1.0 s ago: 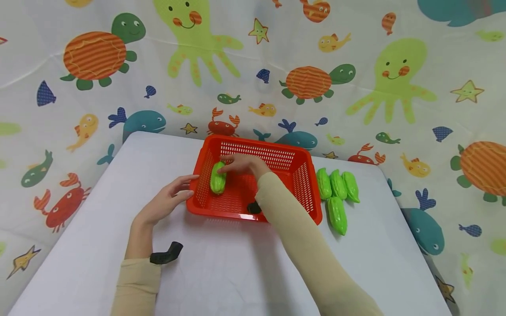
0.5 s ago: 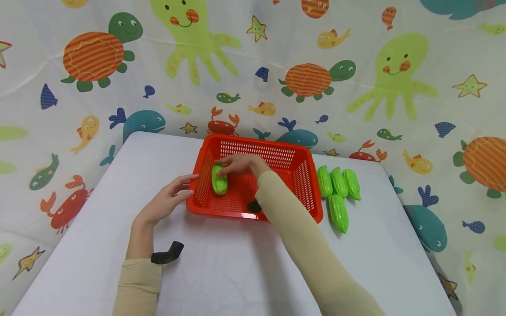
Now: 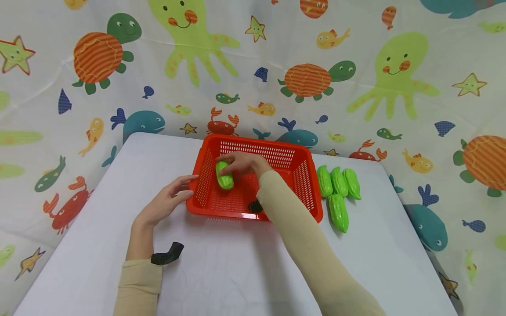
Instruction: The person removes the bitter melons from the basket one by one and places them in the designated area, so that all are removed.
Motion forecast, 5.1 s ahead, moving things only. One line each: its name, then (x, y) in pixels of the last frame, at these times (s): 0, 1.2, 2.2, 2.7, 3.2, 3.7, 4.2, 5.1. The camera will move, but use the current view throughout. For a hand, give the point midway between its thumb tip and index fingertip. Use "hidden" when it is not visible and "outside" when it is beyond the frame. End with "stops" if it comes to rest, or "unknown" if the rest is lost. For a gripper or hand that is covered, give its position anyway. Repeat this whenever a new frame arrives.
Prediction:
green bitter melon: (225, 176) (260, 154) (330, 161) (351, 179) (360, 193) (365, 207) (362, 215) (360, 215)
right hand: (213, 169) (250, 145) (325, 154) (348, 172) (358, 186) (360, 201) (356, 209) (355, 209)

